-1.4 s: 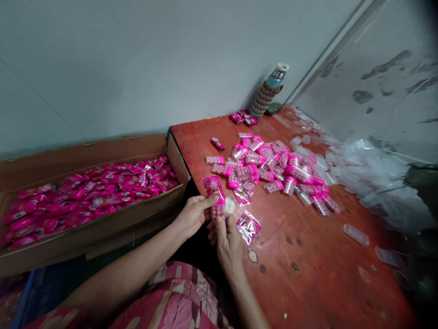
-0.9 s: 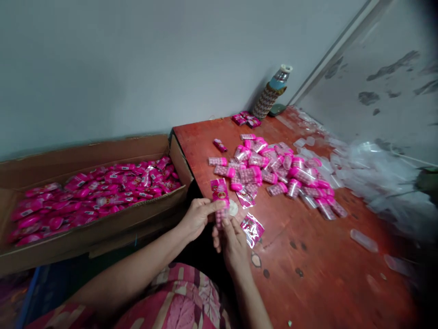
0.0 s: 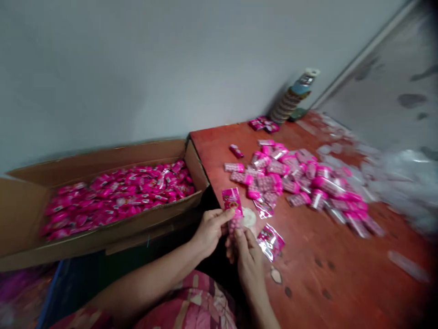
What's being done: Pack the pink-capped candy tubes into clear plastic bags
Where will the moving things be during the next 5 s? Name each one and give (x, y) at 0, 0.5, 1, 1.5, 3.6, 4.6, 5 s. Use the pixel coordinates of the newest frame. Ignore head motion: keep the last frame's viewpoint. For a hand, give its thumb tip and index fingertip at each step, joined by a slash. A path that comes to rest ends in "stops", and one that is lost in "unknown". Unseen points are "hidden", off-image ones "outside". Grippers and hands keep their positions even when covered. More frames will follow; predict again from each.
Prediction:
pink-capped candy tube: (235, 220) (244, 228) (230, 217) hidden hidden hidden hidden
pink printed plastic bag: (232, 202) (240, 212) (227, 213) hidden hidden hidden hidden
pink-capped candy tube: (300, 199) (300, 199) (300, 199) (300, 199) (258, 236) stops
pink printed plastic bag: hidden hidden hidden (277, 241) (244, 210) (254, 214) (263, 212)
left hand: (234, 208)/(238, 220) (247, 227)/(247, 239) (227, 222)/(230, 228) (274, 249)/(279, 235) (243, 203)/(244, 206) (258, 213)/(255, 219) (268, 221)/(262, 223)
right hand: (238, 230)/(231, 236) (248, 233)/(240, 242) (243, 234)/(245, 230) (305, 265)/(297, 268) (259, 240)/(256, 234) (263, 243)/(261, 238) (261, 243)/(257, 243)

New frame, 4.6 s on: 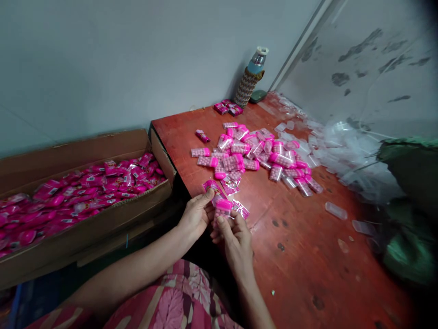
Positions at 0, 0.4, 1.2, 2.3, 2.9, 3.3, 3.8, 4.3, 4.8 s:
pink printed plastic bag: (213, 192) (219, 189) (222, 195) (214, 198) (218, 202) (219, 204) (214, 206) hidden hidden
left hand: (215, 190)/(215, 197) (222, 196)/(220, 199) (227, 208)/(225, 218) (222, 210)/(222, 219) (223, 217)/(222, 226) (221, 216)/(219, 224) (220, 222)/(218, 227) (194, 197)/(195, 184) (212, 200)/(218, 190)
right hand: (221, 216)/(221, 213) (220, 217)/(218, 218) (224, 219)/(219, 224) (216, 224)/(214, 229) (218, 225)/(214, 232) (217, 225)/(215, 230) (218, 222)/(222, 220) (245, 222)/(243, 227) (258, 229)/(253, 236)

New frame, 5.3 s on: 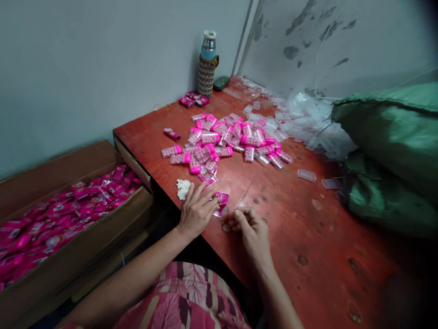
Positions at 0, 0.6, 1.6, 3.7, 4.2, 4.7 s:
pink-capped candy tube: (249, 154) (249, 154) (249, 152) hidden (211, 201) (214, 201)
pink printed plastic bag: (220, 202) (215, 199) (205, 195) (201, 184) (203, 179) (207, 181)
left hand: (217, 206)/(223, 200) (214, 198)/(218, 203) (207, 196)/(205, 201) (201, 180)/(200, 185) (206, 182)/(206, 191) (216, 192)/(215, 198)
right hand: (237, 209)/(235, 212) (226, 196)/(233, 187) (247, 153)/(254, 154) unknown

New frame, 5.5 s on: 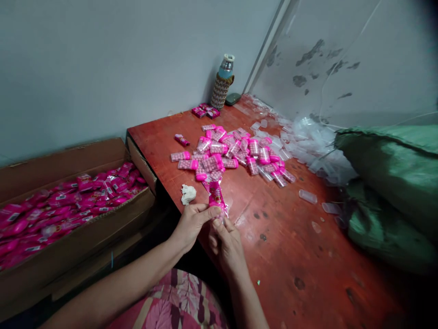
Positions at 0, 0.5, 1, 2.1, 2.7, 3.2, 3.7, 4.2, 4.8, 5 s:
pink-capped candy tube: (279, 179) (279, 179) (279, 179) (279, 179) (279, 179) (279, 179) (279, 176) (266, 202) (251, 218) (232, 221)
pink printed plastic bag: hidden hidden hidden (218, 213) (218, 213) (223, 206) (217, 205) (220, 201) (214, 199) (218, 199)
left hand: (219, 208)/(220, 215) (218, 211)/(217, 219) (218, 214)/(219, 221) (122, 191)/(145, 185) (216, 221)/(224, 215) (225, 213)/(226, 216) (221, 205)/(216, 212) (217, 196)/(217, 196) (211, 196)/(211, 197) (215, 197)/(215, 199)
right hand: (215, 219)/(212, 227) (212, 226)/(210, 231) (213, 224)/(212, 230) (220, 218)/(221, 222) (239, 218)/(239, 220) (232, 204)/(235, 201) (279, 176)/(278, 178) (269, 204)/(263, 206) (250, 222)/(245, 227) (232, 225)/(226, 230)

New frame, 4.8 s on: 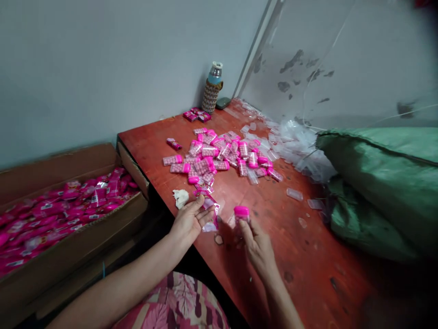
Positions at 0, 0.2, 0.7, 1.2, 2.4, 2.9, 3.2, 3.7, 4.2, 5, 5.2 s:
pink-capped candy tube: (242, 218) (224, 221) (220, 217) (223, 218) hidden hidden hidden hidden hidden hidden hidden
pink printed plastic bag: (206, 201) (211, 200) (217, 198) (221, 201) hidden hidden hidden hidden hidden hidden hidden
pink-capped candy tube: (274, 175) (274, 175) (274, 175) (274, 175) (274, 175) (274, 175) (274, 175) (276, 173) (245, 214) (225, 218) (222, 218)
pink printed plastic bag: hidden hidden hidden hidden (212, 215) (218, 210) (220, 210) (215, 205) (211, 198) (215, 199) (218, 199)
left hand: (204, 198)/(203, 198) (208, 199)/(208, 201) (215, 201)/(216, 209) (226, 210)/(222, 221) (208, 222)/(207, 207) (216, 224)/(219, 213) (221, 216)/(221, 216) (218, 205)/(216, 210) (210, 196)/(210, 197) (215, 199)/(215, 206) (218, 199)/(216, 206)
right hand: (241, 221)/(237, 226) (224, 225)/(218, 231) (219, 221)/(213, 226) (222, 223)/(215, 229) (230, 220)/(228, 226) (226, 214)/(229, 208) (228, 209)/(230, 203) (277, 176)/(275, 173) (248, 219)/(247, 208) (225, 224)/(222, 226) (222, 223)/(218, 230)

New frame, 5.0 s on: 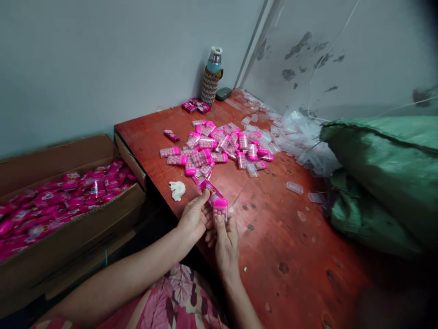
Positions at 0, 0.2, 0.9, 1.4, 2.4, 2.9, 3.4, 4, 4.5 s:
pink printed plastic bag: (209, 190) (212, 190) (219, 192) (216, 196) hidden hidden hidden hidden hidden
pink printed plastic bag: hidden hidden hidden hidden (207, 205) (216, 203) (210, 204) (201, 198) (198, 191)
pink-capped candy tube: (260, 165) (260, 165) (260, 165) (260, 165) (260, 165) (260, 165) (260, 165) (261, 172) (267, 179)
left hand: (210, 190)/(210, 197) (212, 190)/(210, 197) (224, 203)/(222, 209) (219, 206)/(219, 215) (200, 208)/(202, 195) (209, 211)/(216, 201) (211, 204)/(211, 210) (202, 193)/(201, 198) (196, 189)/(196, 188)
right hand: (219, 215)/(216, 217) (216, 214)/(212, 221) (216, 216)/(213, 220) (216, 218)/(210, 220) (218, 211)/(216, 222) (220, 203)/(224, 198) (242, 177)/(239, 178) (268, 178)/(257, 171) (262, 180)/(265, 188)

